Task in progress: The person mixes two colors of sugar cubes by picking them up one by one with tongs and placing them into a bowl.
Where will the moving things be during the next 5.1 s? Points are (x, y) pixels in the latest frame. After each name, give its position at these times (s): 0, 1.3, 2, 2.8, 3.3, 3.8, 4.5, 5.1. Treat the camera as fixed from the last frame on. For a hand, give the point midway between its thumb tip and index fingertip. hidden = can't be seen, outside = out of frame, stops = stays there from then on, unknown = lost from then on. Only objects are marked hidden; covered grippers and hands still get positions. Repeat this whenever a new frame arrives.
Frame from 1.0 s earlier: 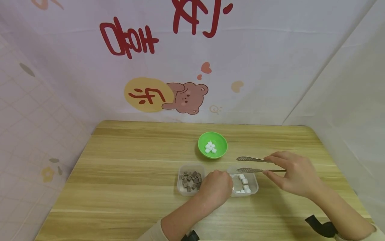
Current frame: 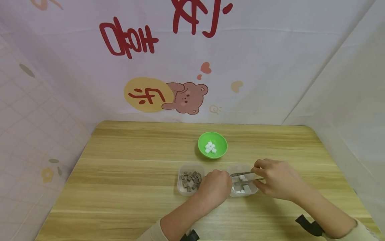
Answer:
metal tongs: (251, 177) (259, 171) (247, 150) (251, 152) (262, 161) (261, 170) (250, 179) (249, 182)
white sugar cube: hidden (237, 170) (225, 146) hidden hidden hidden hidden hidden
right hand: (256, 179) (264, 173) (252, 153) (256, 156) (266, 163) (267, 171) (255, 180) (254, 186)

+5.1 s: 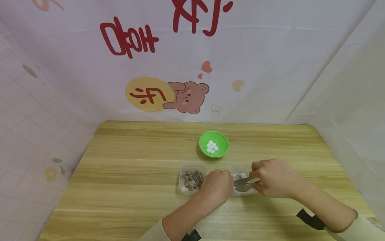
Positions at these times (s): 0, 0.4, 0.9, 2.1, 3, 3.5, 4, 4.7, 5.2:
metal tongs: (250, 181) (250, 181) (258, 173) (238, 144) (260, 159) (259, 171) (253, 180) (250, 182) (257, 174)
white sugar cube: hidden (236, 187) (239, 176) (216, 148) stops
white sugar cube: (239, 191) (239, 191) (239, 191) (239, 191) (239, 191) (239, 191) (239, 190) (238, 189) (238, 178)
right hand: (256, 185) (256, 185) (261, 176) (242, 145) (264, 160) (264, 172) (261, 182) (259, 185) (263, 178)

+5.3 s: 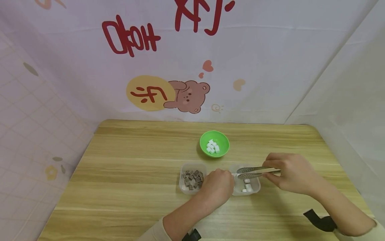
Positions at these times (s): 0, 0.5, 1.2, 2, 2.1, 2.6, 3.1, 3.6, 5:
metal tongs: (259, 171) (255, 154) (241, 146) (257, 150) (259, 151) (266, 161) (260, 171) (254, 172) (249, 171)
white sugar cube: (239, 174) (233, 156) (217, 147) hidden hidden hidden hidden hidden hidden
right hand: (265, 174) (262, 157) (247, 148) (263, 152) (265, 153) (270, 161) (268, 171) (266, 176) (265, 173)

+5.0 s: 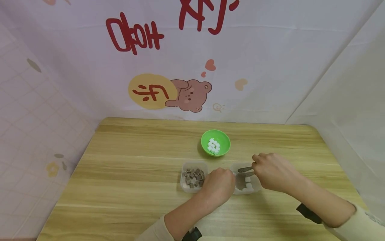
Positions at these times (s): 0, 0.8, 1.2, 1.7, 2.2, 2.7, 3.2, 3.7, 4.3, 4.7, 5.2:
metal tongs: (250, 171) (257, 160) (247, 145) (238, 144) (255, 148) (263, 160) (259, 168) (254, 173) (252, 173) (256, 171) (260, 167)
white sugar cube: hidden (238, 161) (228, 143) hidden hidden hidden hidden hidden hidden hidden hidden
white sugar cube: (248, 179) (248, 179) (248, 179) (248, 179) (248, 179) (248, 179) (248, 179) (246, 178) (245, 175) (244, 174) (244, 169)
right hand: (265, 173) (262, 162) (253, 148) (243, 147) (260, 150) (269, 162) (267, 170) (268, 174) (268, 172) (265, 174) (265, 169)

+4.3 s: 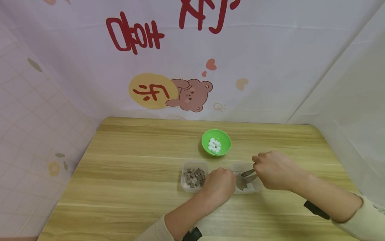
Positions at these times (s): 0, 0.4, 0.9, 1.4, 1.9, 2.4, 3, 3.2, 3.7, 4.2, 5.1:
metal tongs: (253, 173) (256, 171) (261, 167) (259, 152) (244, 145) (254, 146) (263, 158) (264, 162) (259, 170) (254, 179) (256, 174)
white sugar cube: (245, 176) (244, 174) (244, 169) (238, 152) (226, 145) (221, 150) stops
white sugar cube: (251, 189) (251, 189) (251, 189) (251, 189) (251, 189) (251, 189) (251, 189) (251, 189) (251, 189) (249, 186) (247, 180)
right hand: (268, 173) (266, 174) (266, 169) (264, 156) (250, 148) (259, 148) (270, 160) (271, 164) (271, 171) (270, 173) (270, 176)

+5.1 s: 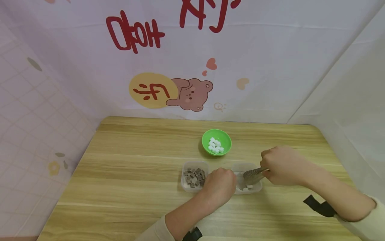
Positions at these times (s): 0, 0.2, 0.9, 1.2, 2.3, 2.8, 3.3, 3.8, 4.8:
metal tongs: (256, 174) (258, 170) (249, 143) (240, 142) (263, 148) (266, 164) (257, 174) (254, 179) (253, 178)
white sugar cube: (247, 180) (246, 176) (229, 143) hidden hidden hidden hidden hidden hidden
right hand: (271, 175) (269, 173) (256, 146) (245, 144) (268, 152) (272, 166) (271, 176) stops

